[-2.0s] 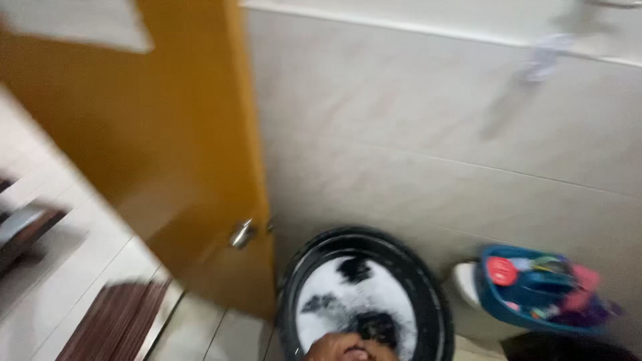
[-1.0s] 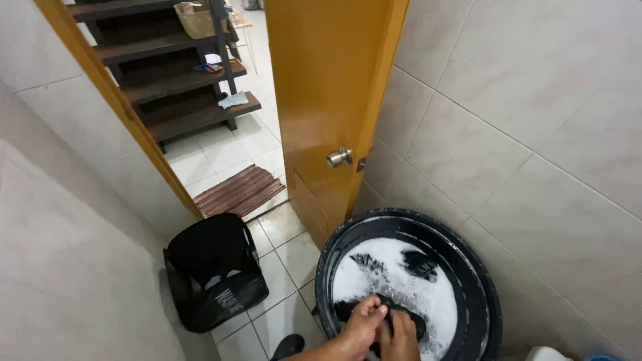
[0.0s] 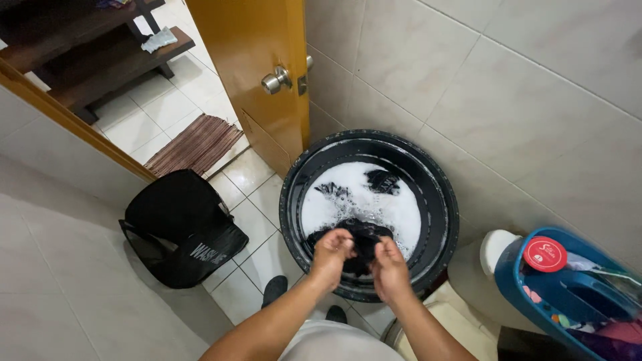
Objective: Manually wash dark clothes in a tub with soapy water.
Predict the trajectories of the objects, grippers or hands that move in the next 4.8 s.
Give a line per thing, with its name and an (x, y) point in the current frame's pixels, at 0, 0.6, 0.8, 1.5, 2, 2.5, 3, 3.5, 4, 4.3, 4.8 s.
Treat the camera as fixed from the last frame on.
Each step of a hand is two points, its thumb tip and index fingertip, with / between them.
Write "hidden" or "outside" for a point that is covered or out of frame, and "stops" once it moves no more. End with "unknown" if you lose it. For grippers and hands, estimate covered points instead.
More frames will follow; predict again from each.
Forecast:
black garment: (361, 247) (389, 214) (396, 213) (365, 214) (354, 236) (358, 232) (354, 247) (353, 236) (348, 228) (352, 245) (357, 244)
left hand: (353, 242)/(353, 239) (319, 191)/(326, 184) (308, 185)/(315, 178) (385, 252)/(378, 221) (362, 221)/(356, 216) (341, 216)/(346, 221) (361, 221)/(357, 230) (357, 225)/(347, 236) (317, 212)/(325, 212) (360, 216)/(359, 216) (358, 228)/(358, 228)
right hand: (379, 243)/(373, 241) (442, 166)/(438, 176) (459, 183)/(459, 182) (409, 205)/(397, 194) (361, 248)/(356, 231) (341, 245)/(338, 239) (355, 226)/(356, 215) (362, 259)/(358, 227) (373, 235)/(379, 222) (347, 217)/(356, 218) (368, 239)/(362, 222)

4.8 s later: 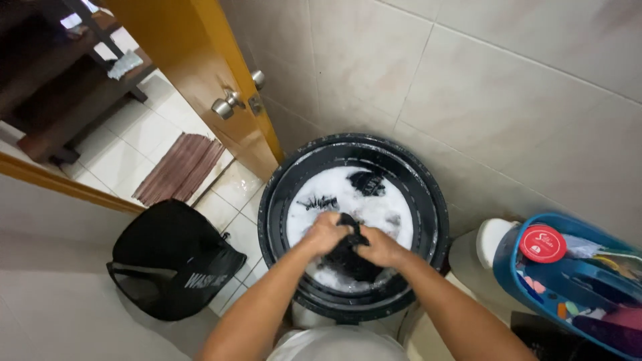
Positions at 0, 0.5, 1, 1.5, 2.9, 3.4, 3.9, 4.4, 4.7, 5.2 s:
black garment: (350, 252) (353, 246) (343, 243) (343, 251) (357, 233) (339, 229) (358, 256) (335, 245) (343, 244) (351, 265)
left hand: (349, 234)/(350, 234) (346, 230)/(336, 228) (318, 226)/(324, 222) (342, 223)/(350, 226) (346, 260)/(335, 251) (283, 202)/(290, 199) (346, 235)/(350, 238) (290, 204)/(291, 210) (335, 214)/(340, 211) (341, 228)/(343, 226)
right hand: (360, 245)/(352, 228) (364, 249)/(357, 226) (365, 237)/(346, 230) (338, 229)/(342, 229) (360, 209)/(361, 191) (402, 244)/(394, 226) (350, 217)/(349, 227) (372, 238)/(369, 239) (346, 225)/(340, 237) (338, 234)/(345, 231)

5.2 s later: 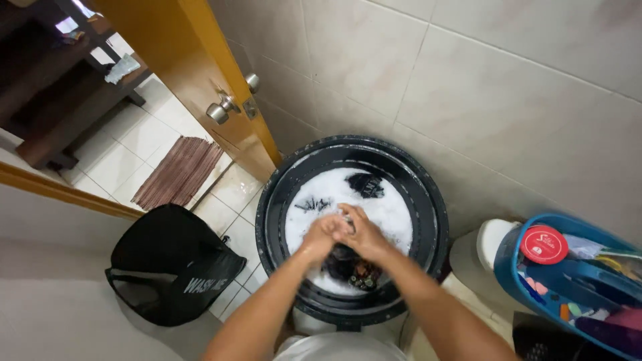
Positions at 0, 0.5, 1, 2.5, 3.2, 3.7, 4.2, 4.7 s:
black garment: (349, 261) (345, 239) (357, 241) (363, 241) (364, 253) (335, 221) (355, 244) (344, 236)
left hand: (339, 224)/(341, 222) (338, 232)/(335, 234) (333, 216)/(344, 218) (337, 237)/(343, 240) (343, 258)/(343, 250) (306, 208)/(296, 207) (346, 225)/(356, 239) (325, 221)/(326, 221)
right hand: (336, 230)/(342, 227) (358, 245)/(346, 223) (320, 241)/(325, 247) (343, 230)/(334, 231) (363, 215)/(363, 216) (386, 252)/(386, 238) (334, 238)/(340, 237) (374, 254)/(367, 247)

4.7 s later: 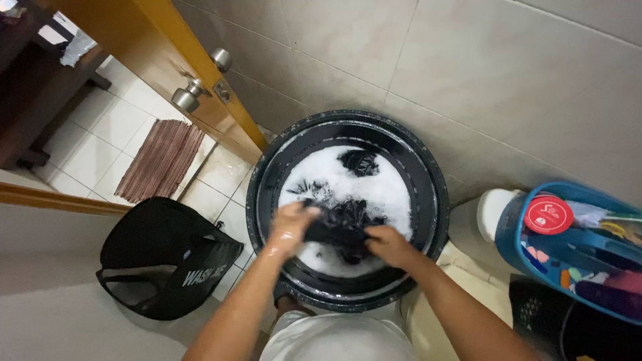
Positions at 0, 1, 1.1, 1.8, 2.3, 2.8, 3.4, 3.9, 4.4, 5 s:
black garment: (339, 229) (353, 243) (360, 237) (346, 241) (346, 246) (344, 231) (364, 235) (352, 243) (349, 221) (369, 227)
left hand: (317, 216)/(319, 215) (348, 268)/(351, 252) (350, 268)/(348, 251) (317, 227)/(324, 216) (347, 232)/(349, 235) (346, 265)/(338, 260) (334, 226)/(333, 230) (346, 226)/(339, 227) (346, 263)/(339, 264) (305, 258)/(312, 257)
right hand: (370, 245)/(363, 238) (357, 251)/(357, 244) (357, 227)/(353, 209) (366, 239)/(354, 221) (334, 233)/(337, 226) (359, 229)/(350, 203) (328, 267)/(329, 244) (359, 238)/(356, 221) (363, 219)/(355, 193) (338, 253)/(329, 247)

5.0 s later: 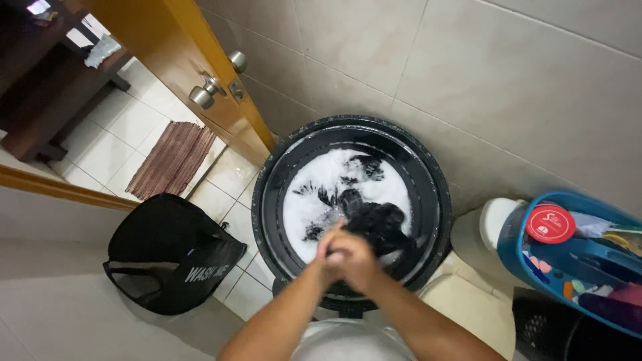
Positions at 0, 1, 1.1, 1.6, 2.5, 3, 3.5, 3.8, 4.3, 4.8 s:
black garment: (371, 229) (357, 234) (358, 225) (356, 234) (336, 239) (352, 205) (329, 203) (319, 202) (320, 198) (326, 203)
left hand: (307, 257)/(313, 256) (343, 245)/(332, 236) (325, 235)/(322, 231) (313, 227)/(309, 221) (333, 223)/(337, 220) (326, 256)/(330, 240) (301, 189)/(306, 190) (293, 207)/(300, 205) (314, 183)/(327, 194) (316, 205)/(321, 209)
right hand: (340, 251)/(332, 245) (374, 206)/(372, 202) (397, 195)/(394, 193) (407, 228)/(407, 226) (320, 211)/(327, 207) (367, 189)/(378, 182) (363, 261)/(359, 256) (332, 226)/(342, 200) (265, 201)/(283, 180) (308, 201)/(323, 193)

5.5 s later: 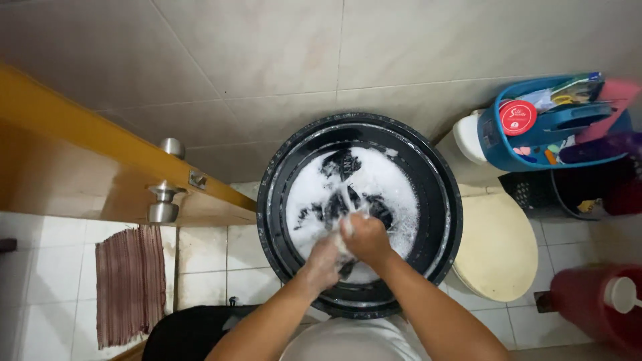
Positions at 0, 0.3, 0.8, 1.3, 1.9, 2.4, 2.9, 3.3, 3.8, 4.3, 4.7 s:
black garment: (353, 223) (351, 223) (356, 225) (338, 233) (349, 237) (349, 211) (371, 229) (374, 220) (355, 217) (359, 229) (355, 240)
left hand: (336, 229)/(346, 227) (350, 239)/(352, 238) (358, 262)/(347, 250) (307, 230)/(307, 226) (340, 218)/(351, 221) (349, 228)/(345, 225) (353, 227)/(358, 205) (339, 226)/(344, 207) (352, 205)/(364, 209) (333, 227)/(331, 221) (341, 241)/(343, 229)
right hand: (333, 234)/(341, 234) (351, 233)/(351, 224) (374, 212)/(369, 189) (379, 229)/(363, 220) (363, 226)/(367, 219) (398, 241)/(396, 226) (391, 236)/(376, 217) (432, 224)/(438, 222) (382, 225)/(371, 230) (397, 222)/(394, 216) (347, 234)/(347, 230)

